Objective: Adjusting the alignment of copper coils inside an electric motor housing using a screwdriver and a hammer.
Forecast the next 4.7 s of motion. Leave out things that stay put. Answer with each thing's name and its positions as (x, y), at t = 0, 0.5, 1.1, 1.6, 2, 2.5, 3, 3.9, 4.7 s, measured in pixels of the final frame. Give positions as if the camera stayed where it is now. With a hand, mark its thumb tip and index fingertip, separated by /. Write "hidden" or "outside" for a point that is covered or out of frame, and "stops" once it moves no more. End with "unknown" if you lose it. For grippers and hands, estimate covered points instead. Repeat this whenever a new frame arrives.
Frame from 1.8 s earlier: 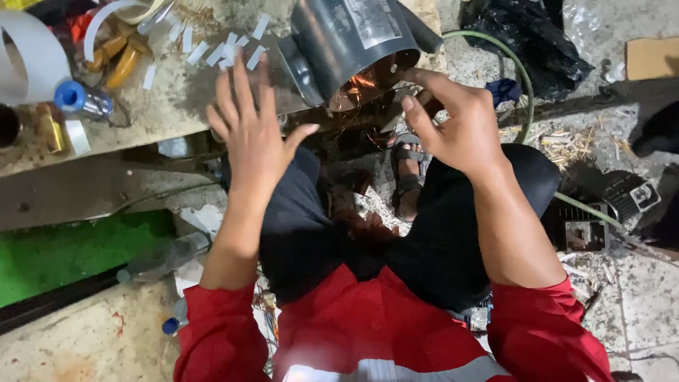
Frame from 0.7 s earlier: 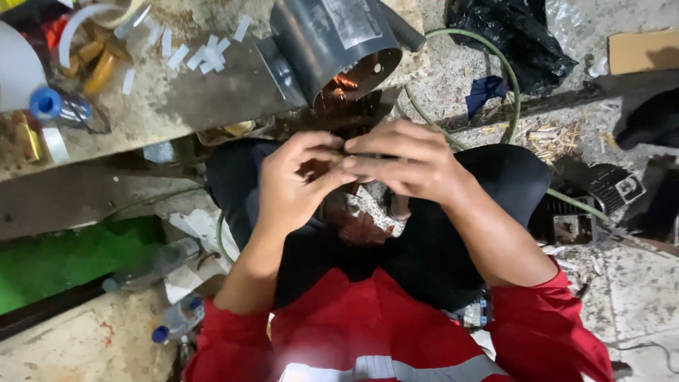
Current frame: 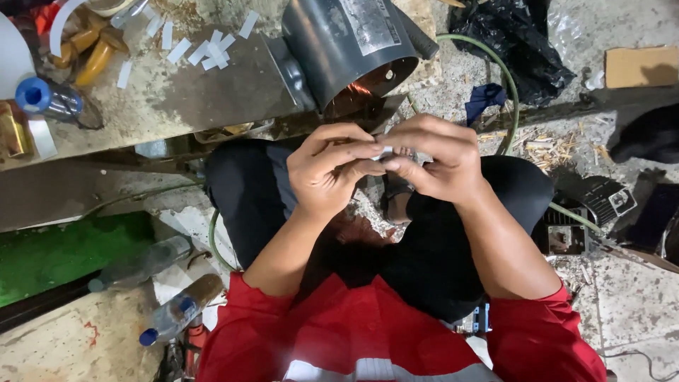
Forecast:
gray electric motor housing with copper coils: (346, 51) (346, 51) (346, 51) (346, 51) (346, 51) (346, 51) (349, 34) (356, 26) (351, 32)
small white insulation strip: (380, 154) (369, 155) (369, 155) (370, 158) (370, 148) (384, 137) hidden hidden hidden
left hand: (385, 156)/(379, 144) (385, 168)/(369, 139) (378, 153)/(367, 147) (382, 154)/(370, 143) (378, 141)/(372, 137) (376, 161)/(352, 143) (357, 74)/(321, 10) (360, 74)/(319, 4) (347, 81)/(321, 5)
right hand: (382, 158)/(377, 142) (374, 149)/(373, 142) (370, 147)/(369, 150) (374, 157)/(375, 144) (376, 142)/(377, 137) (394, 134)/(396, 127) (383, 83)/(386, 86) (367, 95)/(373, 87) (364, 99)/(363, 87)

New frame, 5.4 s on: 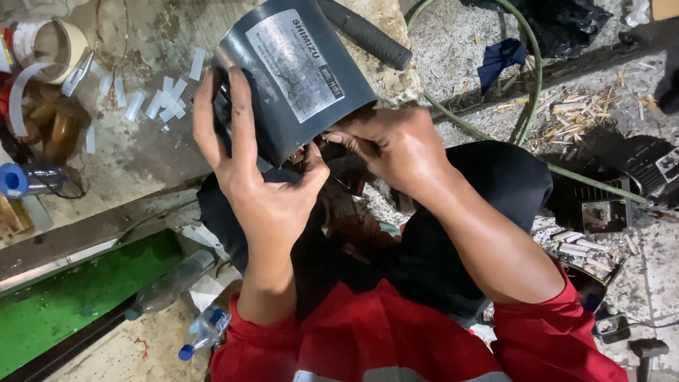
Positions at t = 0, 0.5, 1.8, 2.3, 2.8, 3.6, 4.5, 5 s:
gray electric motor housing with copper coils: (293, 80) (293, 80) (294, 83) (296, 86) (297, 88) (297, 89) (314, 78) (272, 103)
left hand: (301, 147)/(235, 80) (300, 146)/(237, 78) (302, 147)/(241, 80) (306, 145)/(244, 82) (305, 144)/(246, 81) (302, 148)/(246, 83) (377, 112)/outside (275, 180)/(188, 82)
right hand: (340, 137)/(333, 132) (342, 133)/(330, 120) (329, 171)/(327, 151) (348, 155)/(344, 144) (352, 165)/(341, 150) (338, 164)/(329, 125) (369, 115)/(370, 96) (332, 123)/(339, 80)

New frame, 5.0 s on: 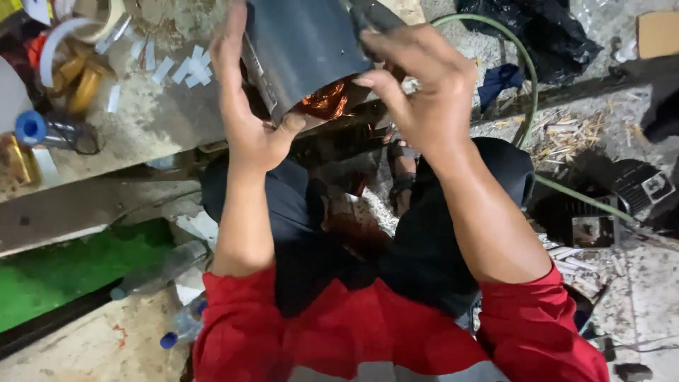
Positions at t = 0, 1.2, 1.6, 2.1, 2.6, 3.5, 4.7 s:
gray electric motor housing with copper coils: (306, 51) (309, 67) (309, 67) (309, 67) (309, 67) (293, 75) (318, 70)
left hand: (299, 124)/(236, 17) (299, 139)/(315, 137) (305, 143)/(318, 138) (297, 143)/(316, 142) (311, 152)/(311, 143) (306, 150)/(307, 137) (285, 153)/(288, 144)
right hand: (357, 77)/(368, 37) (325, 170)/(311, 164) (326, 119)/(327, 100) (335, 108)/(314, 104) (357, 118)/(331, 107) (298, 90)/(311, 61) (335, 117)/(340, 73)

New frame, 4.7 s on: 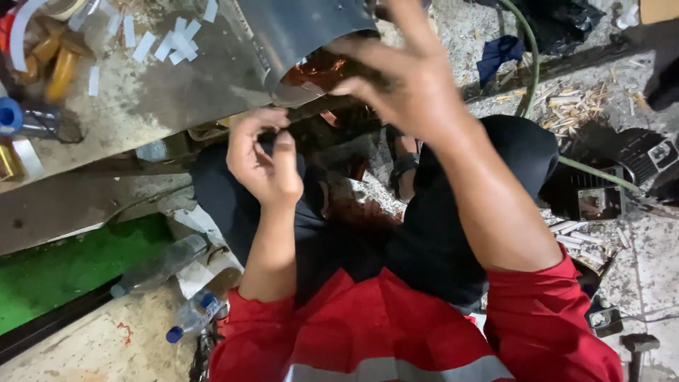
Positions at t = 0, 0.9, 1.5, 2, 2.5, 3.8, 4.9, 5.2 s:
gray electric motor housing with copper coils: (310, 38) (304, 41) (309, 45) (314, 46) (310, 47) (302, 54) (305, 43) (305, 43)
left hand: (279, 131)/(282, 121) (331, 78)/(220, 17) (332, 80)/(221, 24) (334, 74)/(228, 29) (327, 85)/(232, 36) (309, 89)/(220, 41) (325, 113)/(325, 111) (328, 104)/(326, 99)
right hand: (330, 90)/(334, 41) (353, 78)/(373, 67) (380, 78)/(378, 65) (360, 119)/(360, 113) (383, 89)/(364, 69) (320, 107)/(325, 110) (376, 100)/(377, 100) (331, 148)/(348, 103)

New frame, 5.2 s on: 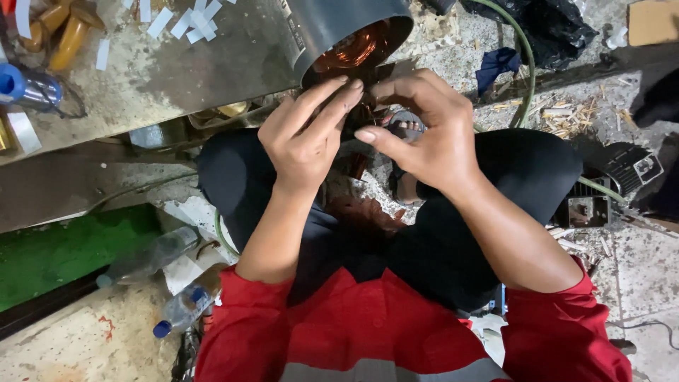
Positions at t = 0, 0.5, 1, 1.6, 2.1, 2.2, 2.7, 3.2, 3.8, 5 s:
left hand: (356, 92)/(357, 86) (359, 93)/(343, 83) (357, 69)/(356, 48) (358, 70)/(350, 52) (357, 51)/(343, 78) (361, 55)/(345, 76) (370, 51)/(355, 39) (366, 49)/(342, 36) (377, 51)/(348, 37) (376, 47)/(366, 44)
right hand: (358, 136)/(377, 92) (395, 87)/(399, 74) (386, 90)/(394, 59) (383, 75)/(382, 60) (381, 102)/(385, 59) (371, 101)/(388, 69) (386, 98)/(387, 79) (381, 94)/(382, 76) (381, 91)/(387, 85) (363, 95)/(386, 87)

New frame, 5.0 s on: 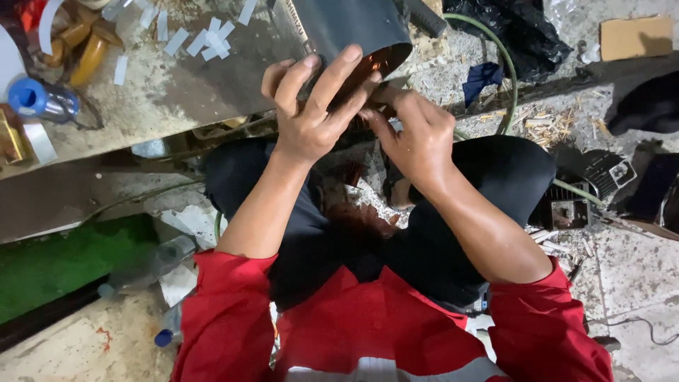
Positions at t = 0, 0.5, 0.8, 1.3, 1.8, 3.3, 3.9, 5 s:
left hand: (377, 70)/(370, 67) (362, 87)/(360, 83) (361, 71)/(373, 56) (369, 82)/(372, 80) (367, 84)/(363, 93) (371, 87)/(370, 95) (367, 81)/(365, 93) (363, 90)/(362, 86)
right hand: (365, 110)/(386, 104) (375, 97)/(375, 97) (379, 99)/(385, 98) (411, 91)/(444, 69) (385, 94)/(378, 95) (384, 94)/(384, 97) (386, 104)/(401, 95) (383, 102)/(383, 112)

